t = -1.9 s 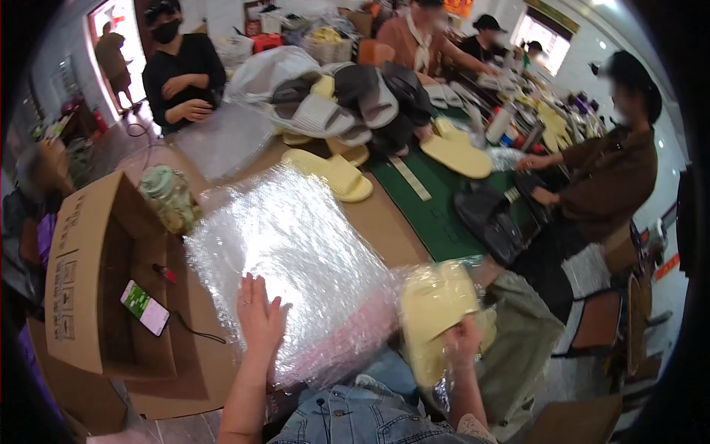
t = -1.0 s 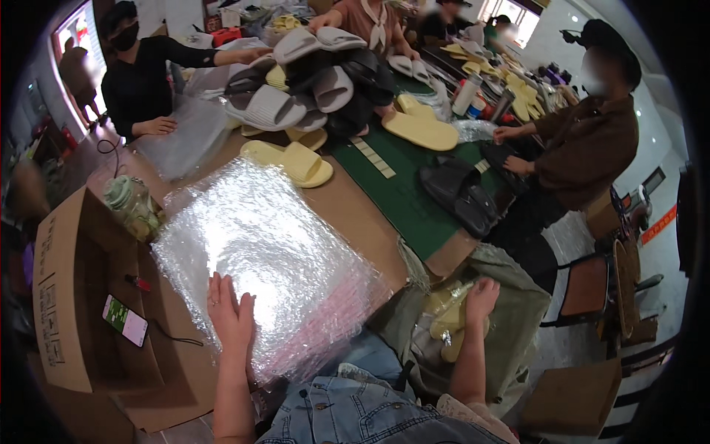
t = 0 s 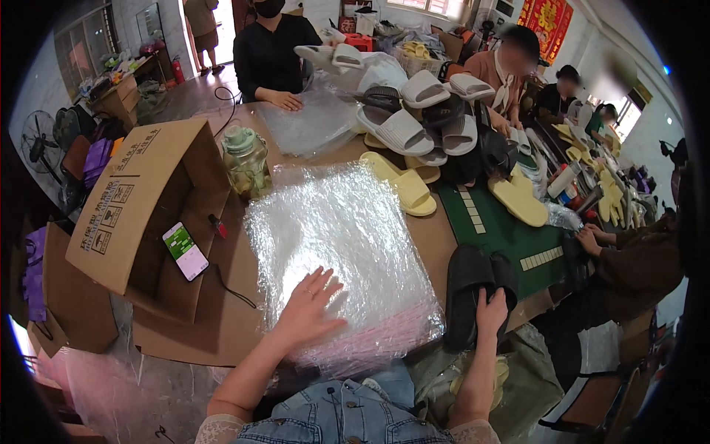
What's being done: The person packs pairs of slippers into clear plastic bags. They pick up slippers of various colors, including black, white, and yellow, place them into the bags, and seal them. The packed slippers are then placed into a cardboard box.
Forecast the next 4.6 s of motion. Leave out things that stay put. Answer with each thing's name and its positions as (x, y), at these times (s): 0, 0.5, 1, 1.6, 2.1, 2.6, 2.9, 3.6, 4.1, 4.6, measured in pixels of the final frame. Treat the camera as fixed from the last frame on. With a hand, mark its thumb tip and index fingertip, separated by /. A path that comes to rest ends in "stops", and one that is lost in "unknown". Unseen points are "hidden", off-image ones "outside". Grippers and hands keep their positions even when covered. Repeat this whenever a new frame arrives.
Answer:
pair of black slippers: (479, 291) (478, 302) (473, 315) (416, 288) (404, 273) (437, 306) (424, 336) (367, 310) (348, 264) (350, 269)
clear plastic bag: (342, 261) (342, 261) (339, 266) (335, 231) (320, 263) (327, 265) (332, 267) (342, 268) stops
left hand: (345, 323)/(338, 283) (338, 306)/(340, 291) (357, 330)/(360, 312) (311, 282)/(311, 279) (323, 366)/(331, 341) (287, 305)/(291, 293) (343, 286)/(343, 280) (385, 331)/(392, 318) (364, 354)/(374, 330) (329, 276)/(311, 246)
right hand: (484, 290)/(493, 298) (487, 308)/(490, 305) (480, 326)/(483, 319) (424, 310)/(435, 305) (410, 277)/(420, 274) (453, 316)/(455, 309) (440, 353)/(444, 334) (377, 319)/(387, 315) (346, 270)/(360, 253) (379, 301)/(386, 290)

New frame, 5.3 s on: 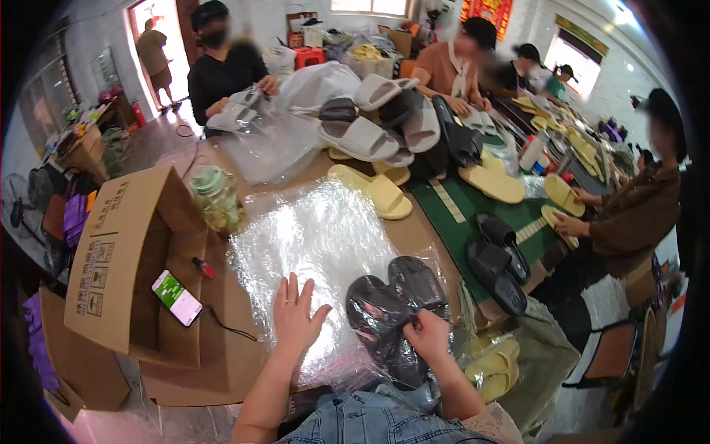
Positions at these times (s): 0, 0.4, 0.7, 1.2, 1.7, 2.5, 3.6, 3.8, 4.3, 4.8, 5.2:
pair of black slippers: (397, 313) (515, 344) (506, 341) (477, 358) stops
pair of black slippers: (498, 264) (498, 264) (498, 264) (498, 264) (490, 249) (470, 293) (389, 289) (392, 291) (436, 330) (410, 338) (345, 322)
clear plastic bag: (397, 311) (517, 341) (504, 343) (478, 359) stops
clear plastic bag: hidden (334, 282) (334, 282) (334, 282) (334, 282) (326, 279) (308, 276) (307, 285) (314, 287) (316, 282) (317, 288)
right hand: (406, 325)/(417, 326) (493, 374)/(498, 374) (482, 349)/(488, 345) (496, 335)/(494, 333) (494, 249)/(504, 232) (482, 296)/(487, 300) (401, 301)/(411, 293) (398, 297)/(408, 290) (443, 333)/(440, 309) (419, 349)/(425, 337) (356, 334)/(361, 322)

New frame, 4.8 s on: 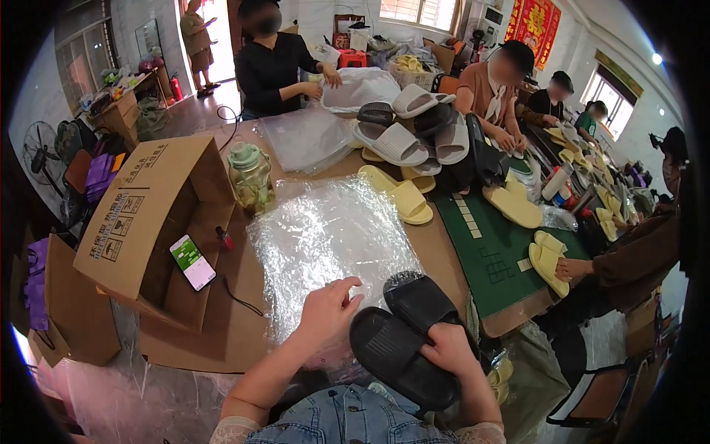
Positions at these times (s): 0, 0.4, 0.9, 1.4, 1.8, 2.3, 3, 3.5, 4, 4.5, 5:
pair of black slippers: (413, 335) (354, 309) (348, 273) (347, 279) (349, 277) (442, 333) (495, 364) stops
clear plastic bag: (335, 266) (336, 270) (344, 273) (341, 279) (347, 276) (443, 329) (495, 360) stops
stack of clear plastic bags: (335, 264) (335, 264) (335, 264) (335, 264) (335, 264) (335, 264) (335, 264) (335, 264) (338, 271) (348, 274) (347, 274)
left hand: (361, 298)/(359, 284) (386, 328)/(389, 314) (392, 361)/(399, 348) (318, 277)/(304, 256) (320, 282)/(307, 254) (310, 282)/(299, 261) (350, 317)/(351, 292) unknown
right hand: (418, 351)/(427, 340) (361, 325)/(368, 315) (344, 277)/(357, 271) (414, 361)/(407, 359) (342, 278)/(357, 276) (449, 348)/(453, 346) (456, 305)/(455, 297) (410, 277)/(406, 266) (407, 265)/(404, 262) (426, 271)/(422, 282) (412, 284)/(418, 299)

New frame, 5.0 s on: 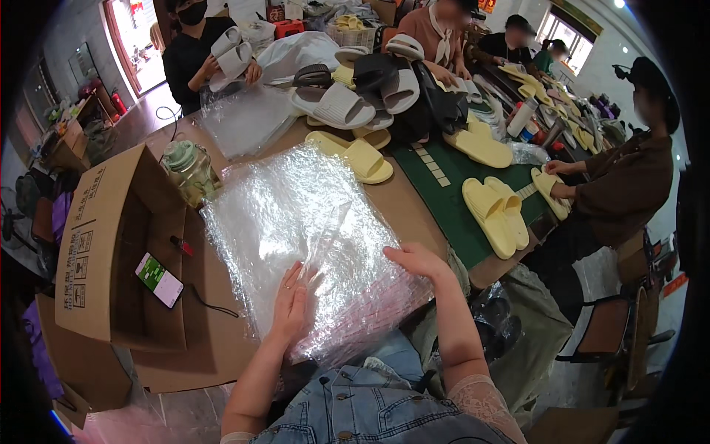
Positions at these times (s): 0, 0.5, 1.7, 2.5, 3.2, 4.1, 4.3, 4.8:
stack of clear plastic bags: (313, 253) (308, 255) (300, 255) (298, 250) (308, 255) (303, 253) stops
left hand: (303, 288)/(315, 272) (310, 292)/(317, 271) (293, 290)/(301, 289) (293, 289)/(303, 288) (287, 291)/(300, 289) (300, 298)/(307, 299) (293, 295)/(303, 292) (280, 291)/(294, 284)
right hand: (385, 249)/(395, 262) (372, 252)/(368, 255) (395, 268)/(401, 258) (307, 264)/(326, 224) (397, 265)/(397, 278) (333, 244)/(322, 243) (317, 274)/(326, 258) (308, 278)/(322, 256)

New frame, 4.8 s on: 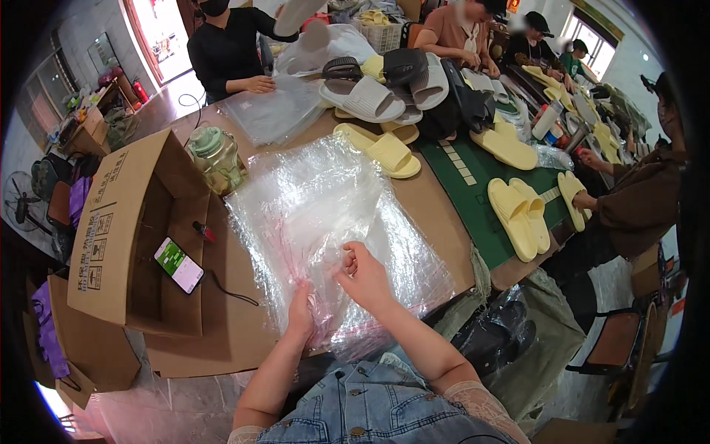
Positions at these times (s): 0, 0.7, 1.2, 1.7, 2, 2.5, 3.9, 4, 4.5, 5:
left hand: (302, 281)/(317, 275) (302, 281)/(317, 276) (302, 281)/(317, 276) (297, 279)/(315, 275) (294, 276)/(315, 272) (297, 275)/(316, 270) (294, 275)/(316, 269) (295, 275)/(316, 269) (297, 276)/(317, 270) (337, 286)/(334, 278)
right hand: (332, 270)/(347, 249) (350, 281)/(367, 243) (384, 279)/(399, 253) (322, 285)/(343, 253) (333, 275)/(343, 261) (398, 284)/(398, 263) (383, 281)/(417, 248) (380, 284)/(398, 256) (366, 271)/(365, 258) (347, 278)/(338, 265)

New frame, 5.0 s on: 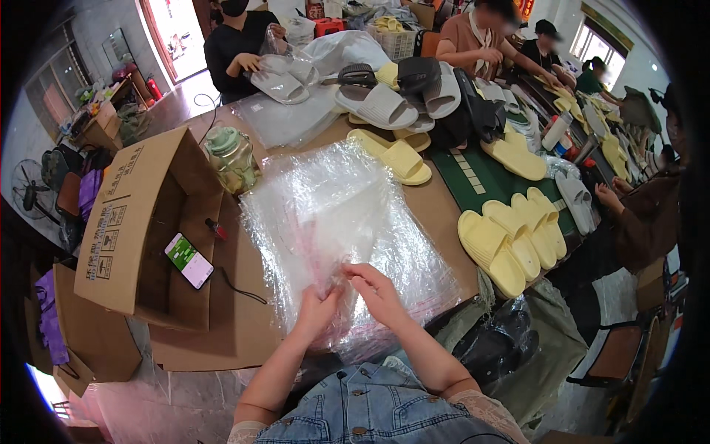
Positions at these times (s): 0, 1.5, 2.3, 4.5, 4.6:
left hand: (344, 289)/(341, 280) (358, 307)/(361, 286) (324, 276)/(333, 275) (297, 281)/(299, 249) (298, 281)/(303, 252)
right hand: (354, 280)/(346, 268) (403, 233)/(411, 222) (390, 286)/(396, 273) (427, 256)/(425, 253) (426, 255)/(423, 252)

